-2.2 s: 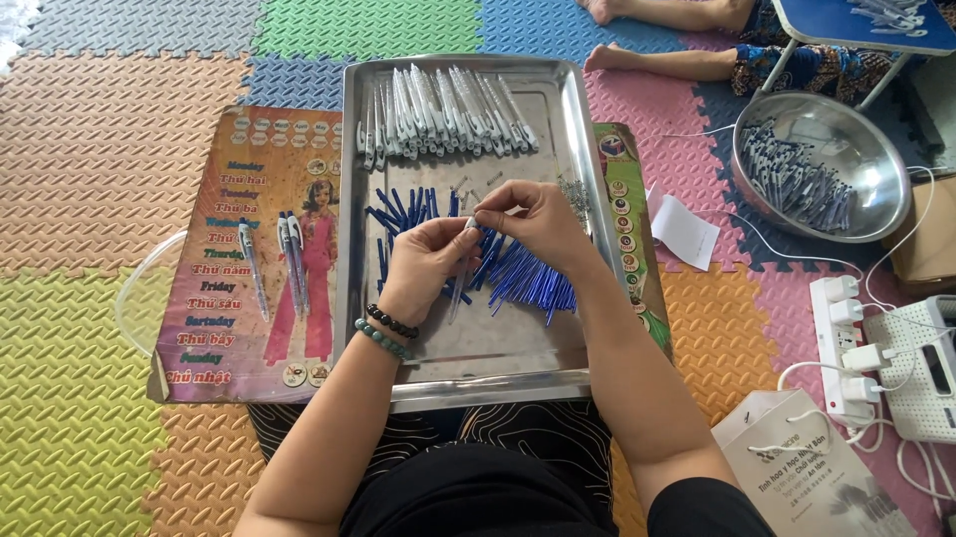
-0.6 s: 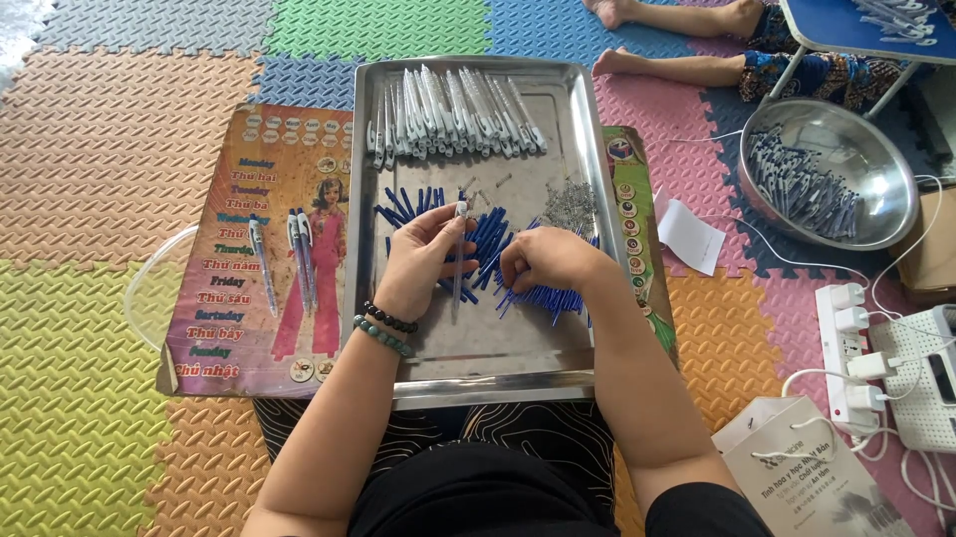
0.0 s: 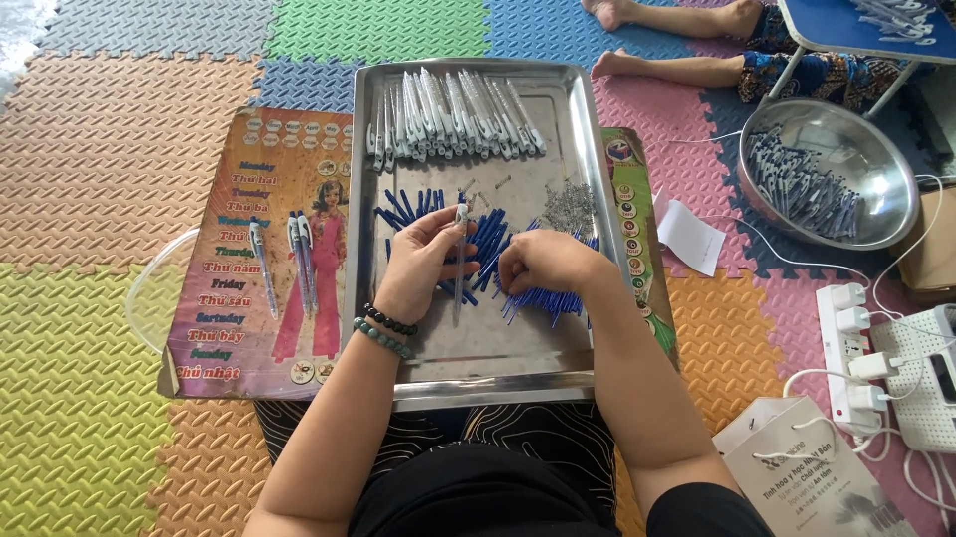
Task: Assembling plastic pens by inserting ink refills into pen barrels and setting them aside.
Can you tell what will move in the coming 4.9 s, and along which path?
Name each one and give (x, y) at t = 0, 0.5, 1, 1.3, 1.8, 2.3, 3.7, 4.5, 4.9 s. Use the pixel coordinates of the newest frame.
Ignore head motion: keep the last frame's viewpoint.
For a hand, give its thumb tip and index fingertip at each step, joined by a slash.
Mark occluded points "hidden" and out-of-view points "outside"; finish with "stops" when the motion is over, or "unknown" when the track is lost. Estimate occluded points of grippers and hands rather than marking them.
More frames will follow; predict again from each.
clear pen barrel with white clip: (460, 255) (472, 256) (477, 267) (477, 270) (460, 242) (455, 242) (479, 259) stops
thin blue ink refill: (509, 298) (528, 202) (527, 184) (518, 196) hidden hidden hidden hidden hidden
dark blue pen plunger: hidden hidden hidden hidden hidden (484, 281) (500, 210) stops
left hand: (459, 226)/(462, 208) (474, 239)/(476, 210) (485, 252)/(487, 222) (486, 258)/(490, 226) (457, 221)/(456, 194) (454, 218)/(450, 191) (487, 250)/(488, 222) (481, 240)/(486, 220) (479, 241)/(483, 221)
right hand: (515, 295)/(510, 292) (537, 171)/(535, 167) (575, 141)/(577, 143) (544, 154)/(545, 153) (491, 211)/(486, 201) (486, 288)/(485, 275) (505, 193)/(510, 185) (499, 203)/(496, 201) (499, 203)/(496, 206)

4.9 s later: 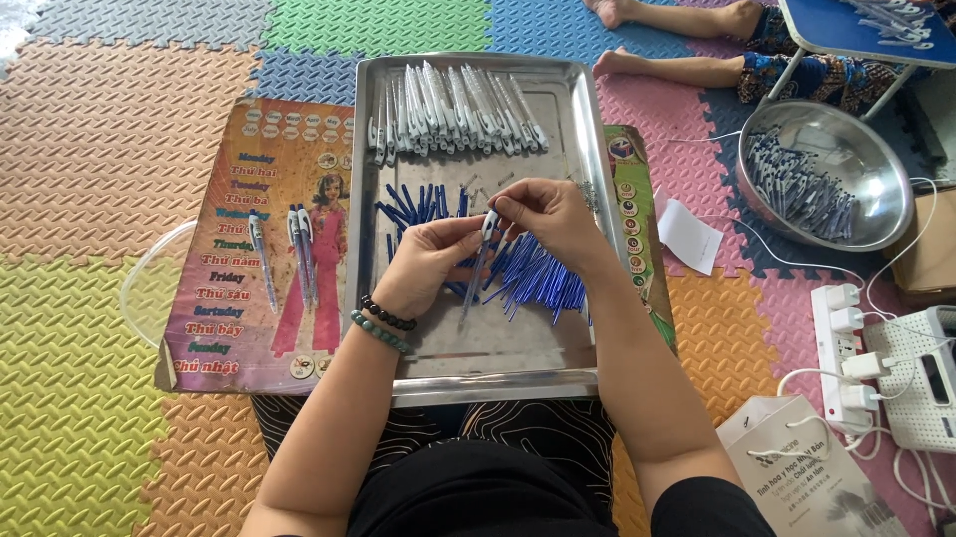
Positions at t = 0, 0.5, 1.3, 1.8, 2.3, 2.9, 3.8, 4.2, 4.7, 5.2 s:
clear pen barrel with white clip: (481, 260) (475, 251) (277, 242) (286, 247) stops
clear pen barrel with white clip: hidden hidden hidden hidden (380, 109) (466, 255) (459, 257) (461, 255) (458, 249) (449, 239)
dark blue pen plunger: (494, 209) (490, 200) (269, 210) (279, 212) stops
left hand: (479, 239)/(483, 219) (474, 232)/(479, 212) (287, 235)/(264, 211) (378, 156)/(372, 137) (368, 129)/(364, 129) (472, 221)/(479, 199) (467, 231)/(471, 208) (464, 234)/(470, 207) (459, 228)/(465, 200) (446, 217)/(452, 190)
right hand: (499, 201)/(495, 204) (497, 192)/(492, 194) (515, 226)/(516, 223) (516, 212)/(511, 203) (519, 204)/(513, 195) (507, 179)/(515, 170) (477, 207)/(486, 198) (479, 203)/(482, 201) (489, 204)/(491, 199) (491, 290)/(492, 282)

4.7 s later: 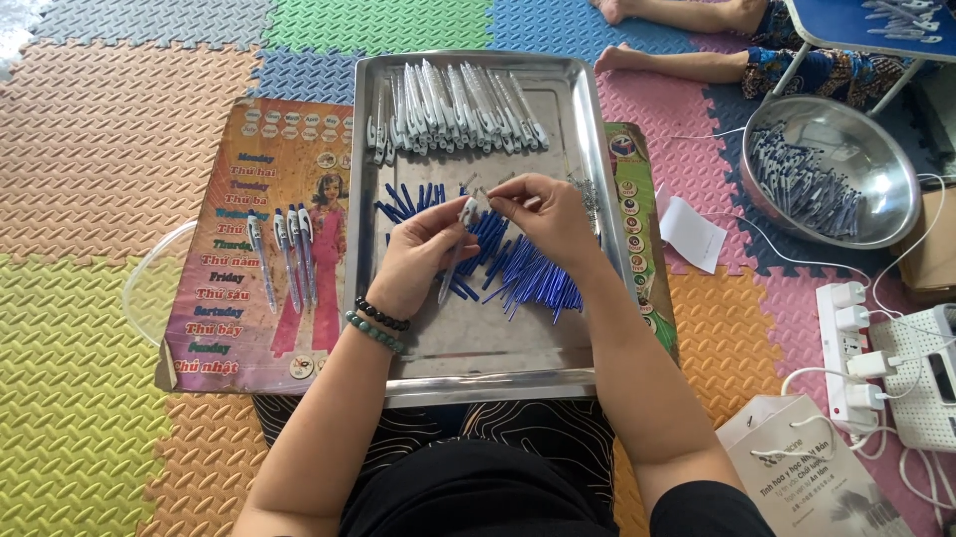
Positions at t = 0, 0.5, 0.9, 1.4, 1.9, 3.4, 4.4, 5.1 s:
clear pen barrel with white clip: (457, 249) (449, 239) (458, 248) (473, 258) stops
thin blue ink refill: hidden hidden hidden hidden hidden (517, 189) (532, 172) hidden
dark blue pen plunger: hidden hidden (516, 191) (500, 194) (498, 200) (499, 207) stops
left hand: (459, 228)/(465, 199) (446, 216)/(452, 190) (462, 225)/(467, 197) (473, 243)/(477, 211) (479, 251)/(480, 216) (485, 270)/(489, 212) (484, 262)/(484, 209) (483, 260)/(484, 208)
right hand: (489, 203)/(491, 199) (491, 291)/(492, 282) (520, 171)/(526, 156) (514, 170)/(519, 160) (508, 174)/(515, 165) (524, 160)/(532, 152) (557, 142)/(558, 146) (528, 177)/(516, 147)

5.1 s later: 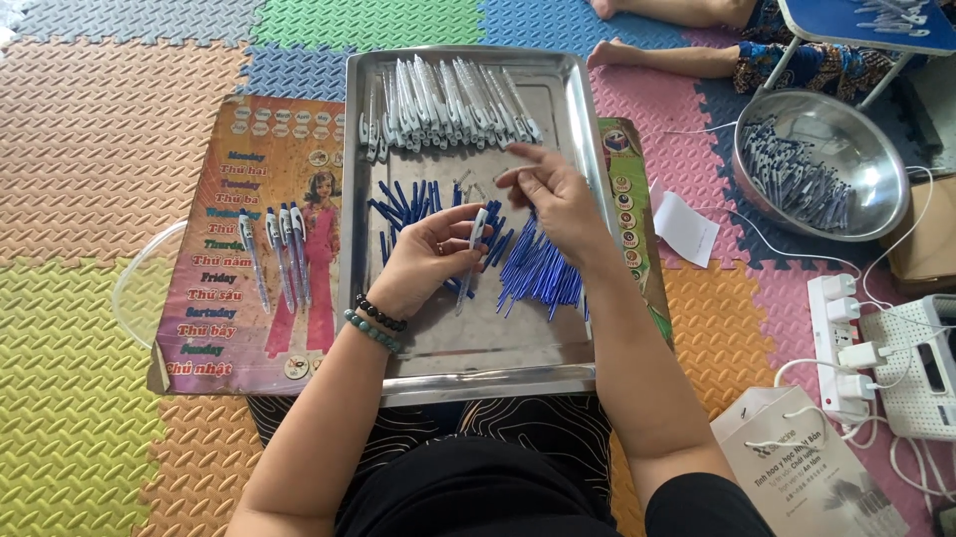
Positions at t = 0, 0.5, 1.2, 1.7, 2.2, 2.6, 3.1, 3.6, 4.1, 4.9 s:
clear pen barrel with white clip: (471, 257) (475, 261) (474, 257) (474, 257) (471, 254) (467, 253) (468, 253) (472, 257) (471, 252) (342, 244)
left hand: (479, 259)/(479, 206) (479, 264)/(483, 217) (480, 260)/(487, 214) (478, 261)/(486, 216) (475, 253)/(479, 215) (473, 252)/(477, 213) (472, 256)/(480, 219) (475, 256)/(484, 220) (479, 251)/(483, 215) (326, 212)/(307, 185)
right hand: (523, 175)/(511, 145) (512, 171)/(517, 165) (507, 176)/(514, 173) (503, 176)/(512, 169) (497, 190)/(495, 186) (495, 195)/(498, 197) (495, 198)/(507, 206) (497, 202)/(504, 205) (503, 193)/(496, 190) (553, 207)/(551, 204)

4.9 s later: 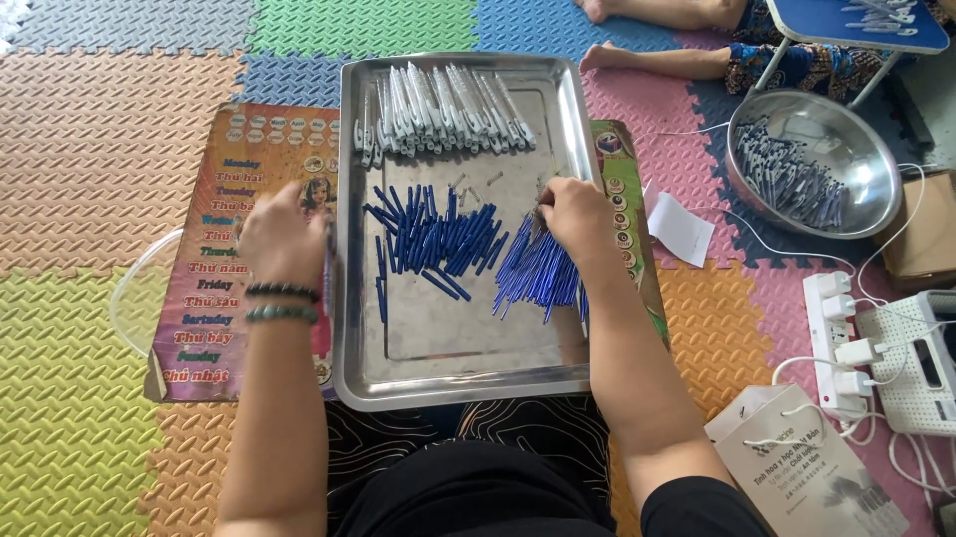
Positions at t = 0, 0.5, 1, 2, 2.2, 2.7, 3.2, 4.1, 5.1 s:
clear pen barrel with white clip: hidden (373, 117) (358, 105) (465, 246) (466, 248) (460, 247) (462, 248) (457, 258) (405, 227)
left hand: (319, 216)/(300, 189) (369, 145)/(363, 145) (340, 128)/(333, 129) (488, 208)/(484, 196) (498, 217)/(486, 200) (487, 218)/(486, 209) (467, 204)/(483, 198) (467, 220)/(478, 211) (386, 187)/(395, 162)
right hand: (546, 209)/(544, 205) (542, 195)/(543, 191) (546, 178)/(546, 179) (522, 187)/(528, 189) (503, 193)/(508, 194) (516, 191)/(518, 189) (498, 180)/(500, 178) (479, 202)/(484, 198) (441, 291)/(448, 274)

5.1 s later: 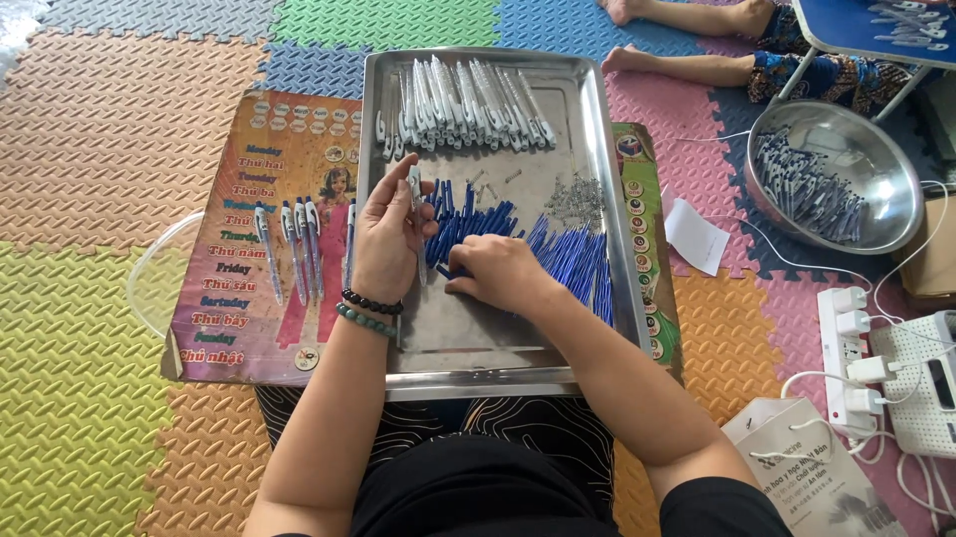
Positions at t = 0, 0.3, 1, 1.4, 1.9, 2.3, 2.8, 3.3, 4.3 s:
clear pen barrel with white clip: (418, 221) (428, 221) (479, 253) (458, 239) (460, 244) (471, 256) stops
thin blue ink refill: hidden hidden hidden hidden hidden (532, 180) (526, 185) (481, 253) (477, 264)
dark blue pen plunger: (444, 270) (471, 267) (504, 192) hidden hidden hidden hidden hidden hidden
left hand: (400, 181)/(410, 156) (408, 186)/(418, 165) (478, 228)/(490, 211) (450, 206)/(459, 190) (456, 210)/(464, 194) (473, 224)/(486, 210) (484, 238)/(498, 224) (479, 231)/(492, 212) (480, 228)/(489, 206)
right hand: (451, 287)/(458, 270) (466, 257)/(473, 253) (507, 177)/(516, 156) (536, 259)/(521, 257) (526, 280)/(522, 278) (567, 142)/(559, 142) (557, 147)/(559, 147) (528, 183)/(514, 157) (534, 160)/(520, 159)

